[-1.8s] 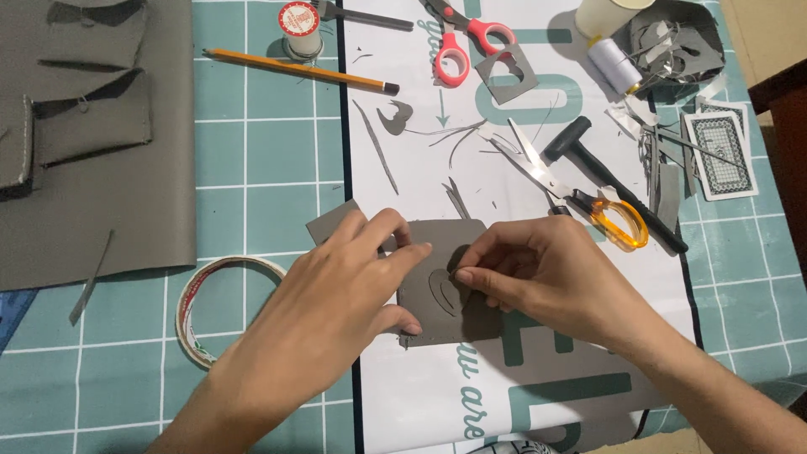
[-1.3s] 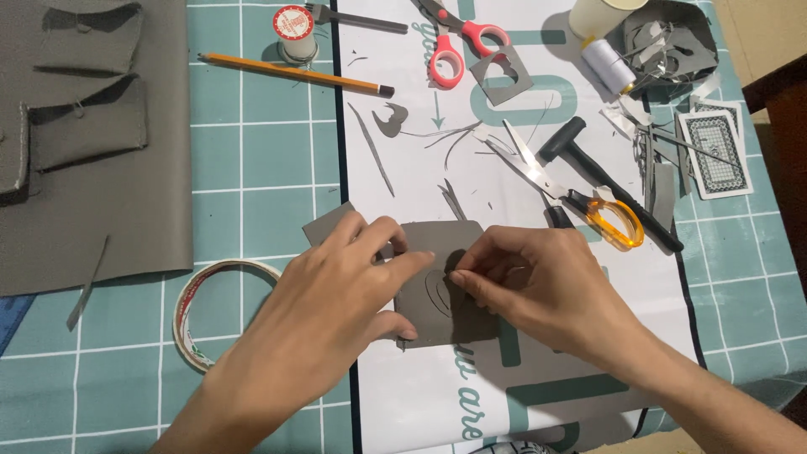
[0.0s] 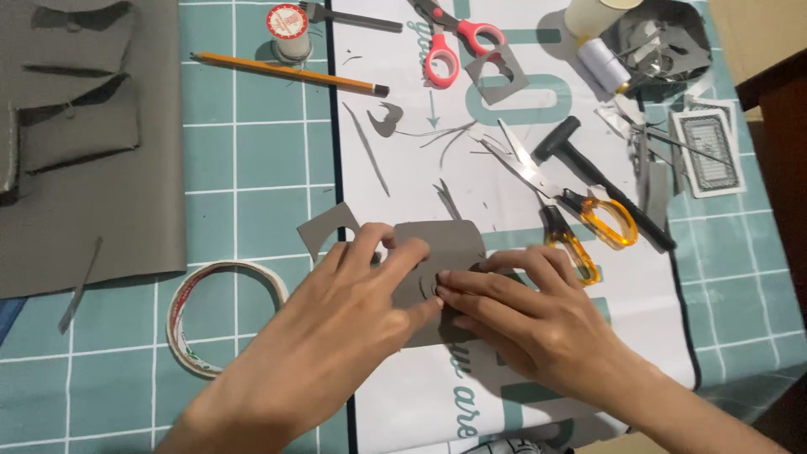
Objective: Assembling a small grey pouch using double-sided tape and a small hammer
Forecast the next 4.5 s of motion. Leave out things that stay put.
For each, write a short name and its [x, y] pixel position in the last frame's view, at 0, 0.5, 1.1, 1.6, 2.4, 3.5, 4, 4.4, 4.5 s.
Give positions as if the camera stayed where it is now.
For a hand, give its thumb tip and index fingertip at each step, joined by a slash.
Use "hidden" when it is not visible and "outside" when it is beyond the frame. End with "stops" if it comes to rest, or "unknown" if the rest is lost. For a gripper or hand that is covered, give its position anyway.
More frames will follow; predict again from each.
left hand: [391, 319]/[415, 311] [413, 339]/[444, 303] [417, 340]/[420, 303] [373, 343]/[395, 323] [361, 356]/[406, 350] [324, 393]/[387, 340] [355, 375]/[382, 337] [346, 365]/[375, 324] [331, 368]/[364, 318]
right hand: [464, 312]/[447, 294] [490, 339]/[473, 306] [527, 302]/[515, 275] [539, 331]/[532, 311] [573, 341]/[572, 340] [563, 336]/[578, 326] [550, 337]/[563, 321] [559, 335]/[570, 322] [561, 335]/[574, 318]

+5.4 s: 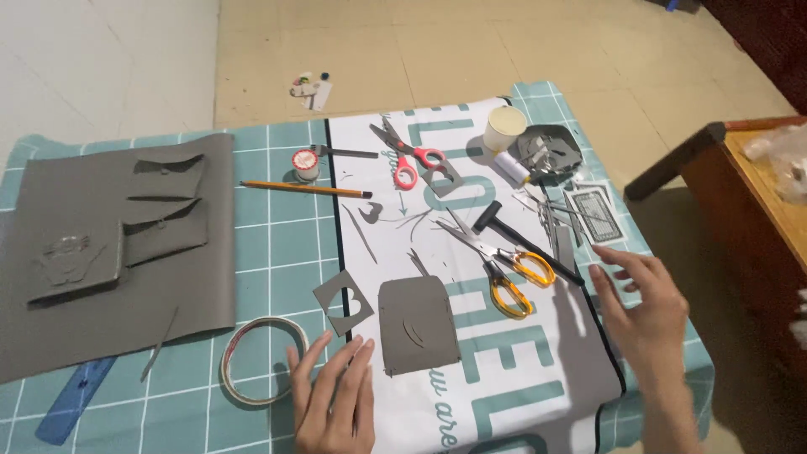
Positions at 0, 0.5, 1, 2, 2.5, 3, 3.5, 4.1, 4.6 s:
small grey pouch: [419, 324] [419, 324] [419, 316] [419, 318] [420, 318] [419, 320] [420, 351] stops
small black hammer: [527, 242] [531, 244] [529, 355] [528, 320] [511, 307] [520, 300] [539, 303] [672, 332] [743, 355]
left hand: [368, 370]/[373, 346] [396, 395]/[391, 360] [403, 370]/[400, 340] [399, 353]/[400, 301] [404, 352]/[401, 299] [400, 362]/[401, 294] [349, 293]/[392, 287] [422, 266]/[418, 274] [523, 198]/[562, 189]
right hand: [595, 269]/[596, 249] [582, 280]/[574, 252] [624, 366]/[604, 369] [587, 340]/[591, 341] [577, 336]/[566, 325] [576, 333]/[580, 322] [588, 331]/[603, 340] [675, 378]/[684, 375] [732, 407]/[740, 412]

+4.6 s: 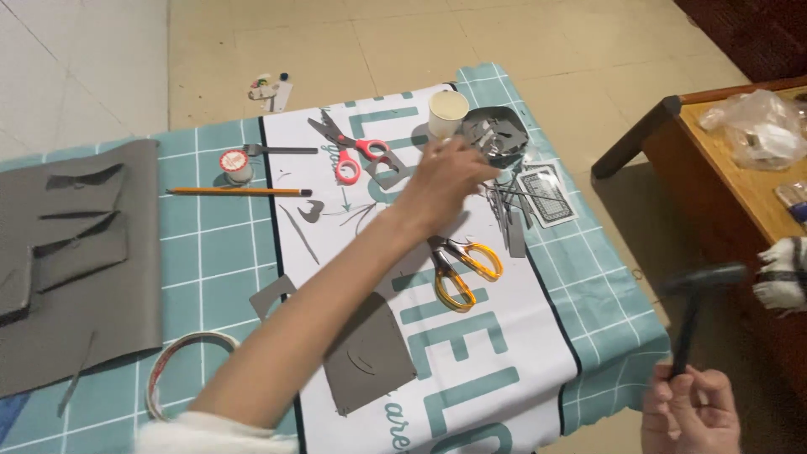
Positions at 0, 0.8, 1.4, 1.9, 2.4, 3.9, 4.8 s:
small grey pouch: [366, 354] [367, 355] [355, 323] [355, 324] [347, 331] [344, 324] [348, 319]
small black hammer: [687, 325] [461, 314] [467, 324] [503, 321] [457, 314] [473, 335] [457, 303]
left hand: [465, 186]/[502, 174] [338, 393]/[356, 310] [331, 368]/[336, 286] [336, 369]/[327, 294] [372, 381]/[312, 342] [359, 370]/[334, 289] [360, 361]/[353, 288]
right hand: [681, 378]/[689, 382] [533, 332]/[502, 310] [530, 338]/[506, 316] [549, 344]/[534, 321] [519, 329]/[501, 314] [534, 338]/[508, 322] [502, 313]/[497, 298]

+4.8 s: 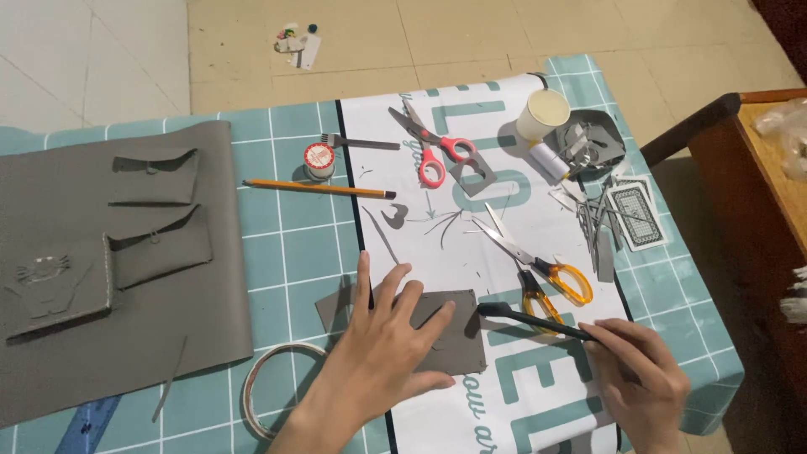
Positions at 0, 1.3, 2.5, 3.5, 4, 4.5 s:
small black hammer: [542, 323] [525, 317] [545, 331] [549, 360] [558, 321] [525, 289]
right hand: [594, 341]/[590, 326] [581, 341]/[575, 319] [613, 354]/[601, 335] [616, 375]/[602, 350] [613, 337]/[602, 321] [576, 303]/[572, 282]

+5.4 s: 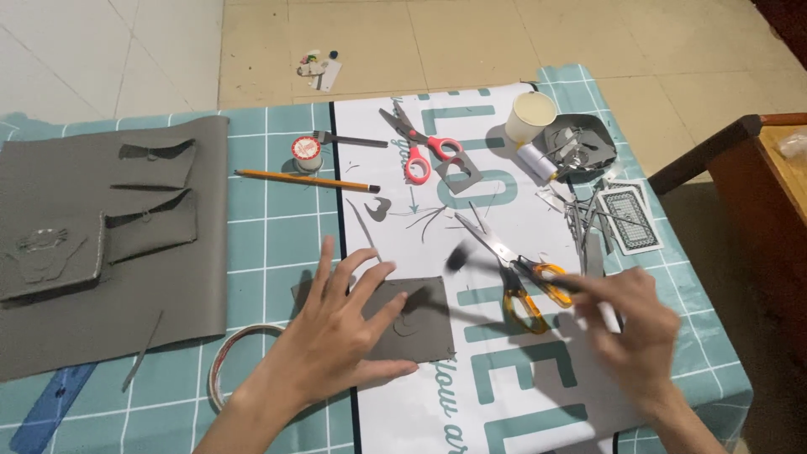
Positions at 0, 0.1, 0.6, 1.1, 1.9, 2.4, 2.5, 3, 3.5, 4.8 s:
small black hammer: [514, 271] [584, 236] [553, 275] [506, 322] [476, 298] [463, 294] [456, 295] [418, 304] [432, 296] [460, 276]
left hand: [417, 370]/[401, 298] [422, 357]/[397, 309] [391, 299]/[382, 268] [409, 379]/[384, 287] [391, 382]/[361, 290] [366, 356]/[340, 311] [368, 354]/[338, 311] [363, 350]/[330, 324] [359, 350]/[329, 330] [355, 354]/[329, 329]
right hand: [582, 298]/[565, 277] [617, 276]/[604, 267] [574, 350]/[554, 341] [575, 353]/[558, 331] [546, 324]/[524, 302] [536, 320]/[510, 297] [532, 330]/[500, 301] [480, 320]/[458, 300] [521, 317]/[476, 298] [524, 290]/[501, 276]

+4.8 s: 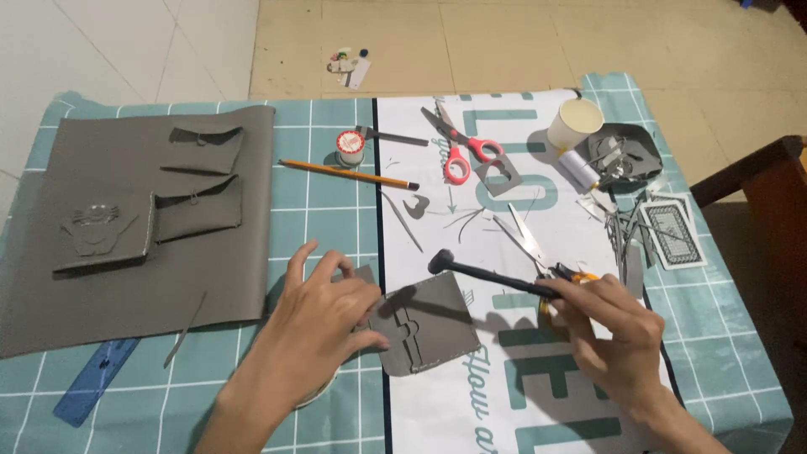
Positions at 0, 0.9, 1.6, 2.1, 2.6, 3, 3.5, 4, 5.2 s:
small grey pouch: [424, 324] [427, 324] [421, 325] [428, 324] [430, 324] [430, 325] [432, 327] [429, 326] [462, 298]
small black hammer: [498, 279] [493, 286] [538, 310] [543, 347] [569, 344] [574, 323] [519, 314] [605, 284] [640, 298]
left hand: [388, 348]/[364, 322] [392, 347]/[359, 325] [386, 350]/[361, 320] [393, 347]/[361, 322] [393, 347]/[369, 317] [394, 347]/[368, 317] [395, 347]/[366, 320] [421, 369]/[390, 296] [470, 268]/[464, 269]
right hand: [564, 297]/[542, 282] [548, 304]/[532, 285] [601, 334]/[585, 312] [622, 375]/[593, 342] [638, 378]/[610, 346] [636, 354]/[617, 334] [590, 345]/[565, 318] [678, 316]/[667, 305] [482, 292]/[471, 253]

